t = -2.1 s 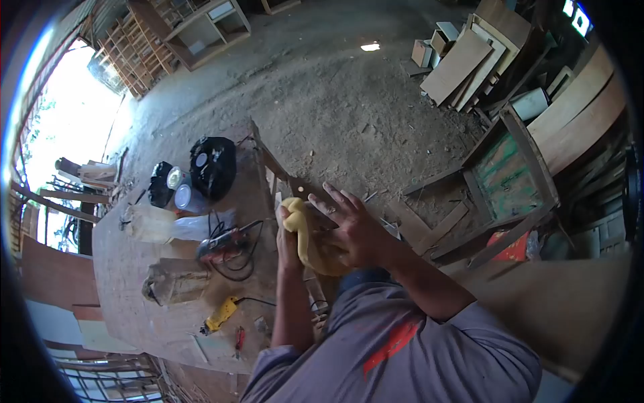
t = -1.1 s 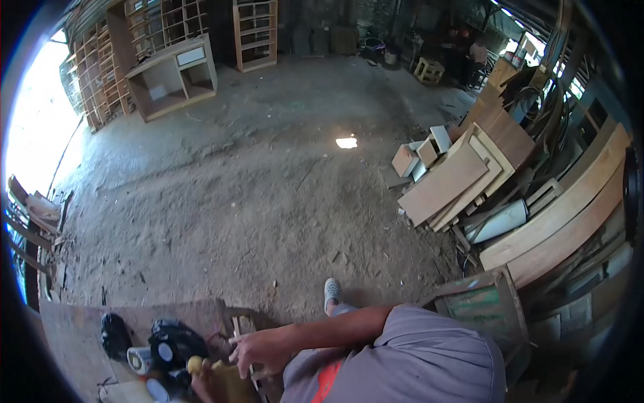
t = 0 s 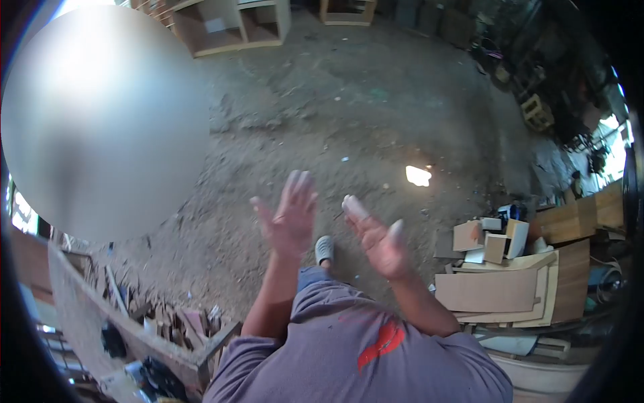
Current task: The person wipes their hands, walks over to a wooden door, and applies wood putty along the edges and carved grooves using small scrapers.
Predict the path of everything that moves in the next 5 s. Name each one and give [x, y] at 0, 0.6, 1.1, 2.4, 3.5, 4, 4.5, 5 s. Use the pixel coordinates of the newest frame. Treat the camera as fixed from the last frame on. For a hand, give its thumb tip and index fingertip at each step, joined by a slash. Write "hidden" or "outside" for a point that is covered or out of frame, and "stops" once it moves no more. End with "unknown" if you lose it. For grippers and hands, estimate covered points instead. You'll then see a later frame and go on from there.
left hand: [251, 200]/[298, 173] [501, 100]/[499, 107] [510, 89]/[509, 95] [540, 62]/[541, 68] [541, 48]/[535, 48] [538, 46]/[529, 45] stops
right hand: [398, 224]/[353, 200] [500, 107]/[498, 107] [526, 93]/[523, 93] [539, 68]/[537, 69] [536, 53]/[535, 52] stops

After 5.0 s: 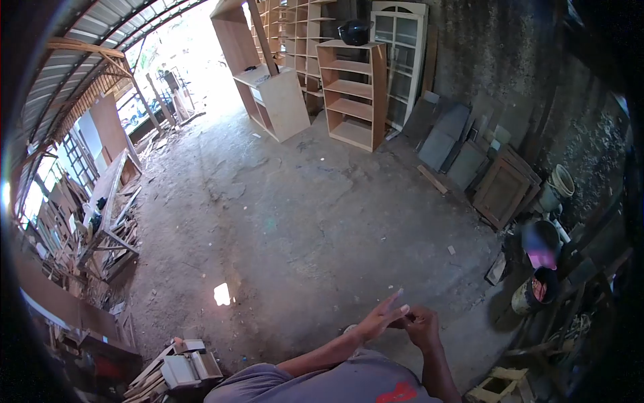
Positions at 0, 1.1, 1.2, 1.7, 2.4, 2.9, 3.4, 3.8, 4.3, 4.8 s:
left hand: [406, 308]/[402, 293] [418, 311]/[418, 289] [418, 306]/[420, 286] [417, 311]/[420, 286] [409, 317]/[410, 322] [401, 317]/[396, 319] [382, 296]/[382, 293] [357, 275]/[351, 276] [332, 262]/[336, 265] [288, 240]/[294, 244]
right hand: [400, 317]/[403, 314] [406, 318]/[403, 313] [409, 313]/[407, 308] [406, 308]/[407, 313] [403, 322]/[405, 323] [404, 326]/[400, 325] [383, 305]/[378, 302] [359, 282]/[356, 280] [339, 268]/[337, 267] [298, 264]/[294, 241]

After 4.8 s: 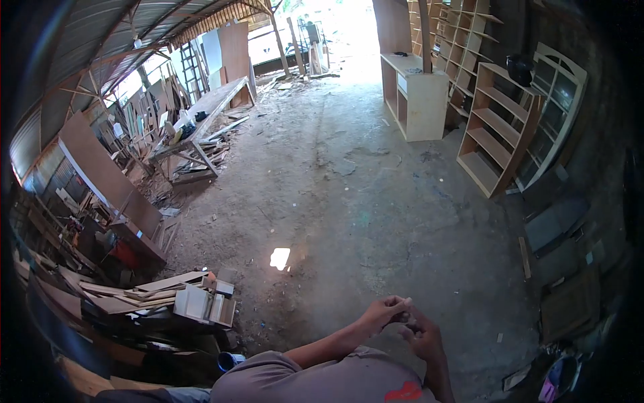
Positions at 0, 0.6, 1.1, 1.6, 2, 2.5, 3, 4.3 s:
left hand: [407, 300]/[408, 306] [359, 237]/[366, 241] [282, 198]/[289, 196] [212, 175]/[219, 172] [184, 181]/[186, 178] [172, 166]/[172, 169] [166, 164]/[166, 164] [159, 154]/[159, 154]
right hand: [402, 332]/[412, 306] [367, 260]/[368, 237] [294, 223]/[298, 218] [226, 178]/[224, 184] [199, 178]/[197, 186] [177, 147]/[173, 157] [168, 152]/[164, 157] [155, 150]/[151, 150]

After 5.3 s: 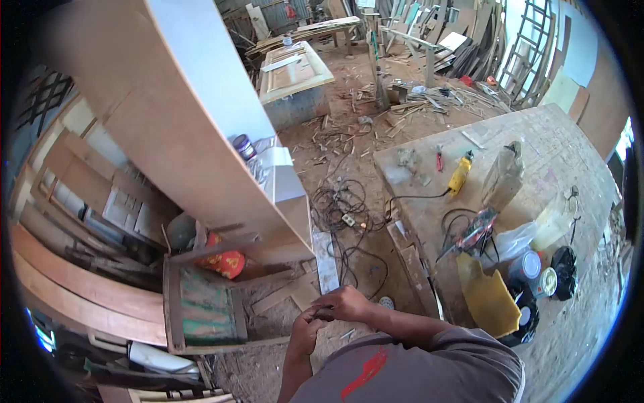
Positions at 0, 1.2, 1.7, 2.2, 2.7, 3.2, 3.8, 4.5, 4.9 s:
putty knife with wooden handle: hidden hidden [399, 68] [341, 62] [330, 67] stops
left hand: [325, 322]/[330, 307] [317, 151]/[313, 155] [335, 107]/[335, 111] [324, 87]/[324, 90] [314, 72]/[313, 70] [315, 71]/[312, 69] [317, 71]/[315, 69] [323, 71]/[321, 67] [324, 71]/[322, 68]
right hand: [320, 313]/[315, 304] [412, 167]/[417, 163] [395, 69]/[397, 70] [346, 62]/[345, 63] [330, 68]/[330, 67] stops

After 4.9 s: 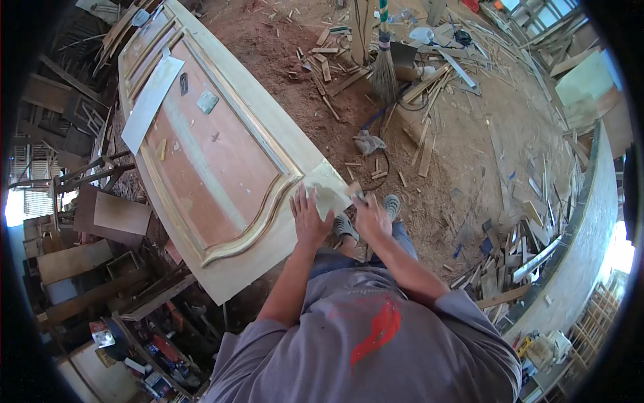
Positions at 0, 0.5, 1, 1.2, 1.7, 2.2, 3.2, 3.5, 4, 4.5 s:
putty knife with wooden handle: [358, 195] [348, 182] [366, 195] [376, 202] [380, 196] [382, 195] [412, 112] [361, 85] [241, 93] [230, 112]
left hand: [333, 210]/[313, 187] [338, 212]/[318, 191] [344, 200]/[331, 173] [344, 187]/[333, 169] [340, 175]/[334, 170] [322, 171]/[323, 170] [381, 162]/[361, 142] [343, 144]/[332, 142] [251, 104]/[248, 108] [272, 135]/[274, 143]
right hand: [362, 213]/[355, 198] [353, 197]/[346, 186] [372, 208]/[364, 199] [381, 214]/[375, 202] [386, 208]/[381, 195] [387, 206]/[382, 194] [422, 117]/[415, 106] [373, 80]/[364, 72] [240, 81]/[234, 84] [185, 81]/[177, 88]

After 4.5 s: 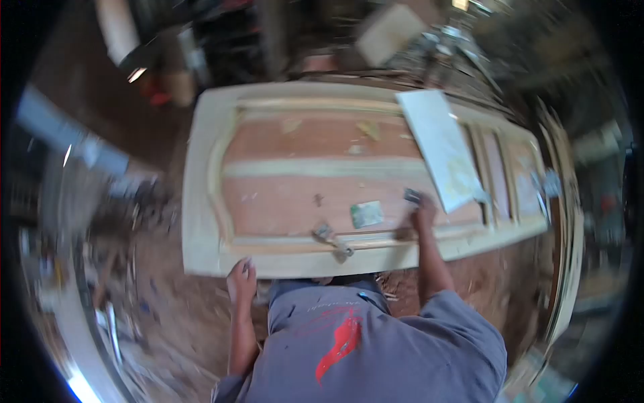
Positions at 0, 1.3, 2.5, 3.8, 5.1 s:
dark flat scraper blade: [415, 197] [247, 269] [227, 273] [235, 272] [226, 268]
left hand: [253, 265]/[248, 259] [271, 293]/[266, 290] [234, 280]/[230, 274] [243, 281]/[241, 275] [239, 277]/[236, 271]
right hand: [417, 206]/[419, 193] [255, 279]/[243, 267] [228, 271]/[226, 264] [234, 273]/[230, 266] [226, 265]/[222, 261]

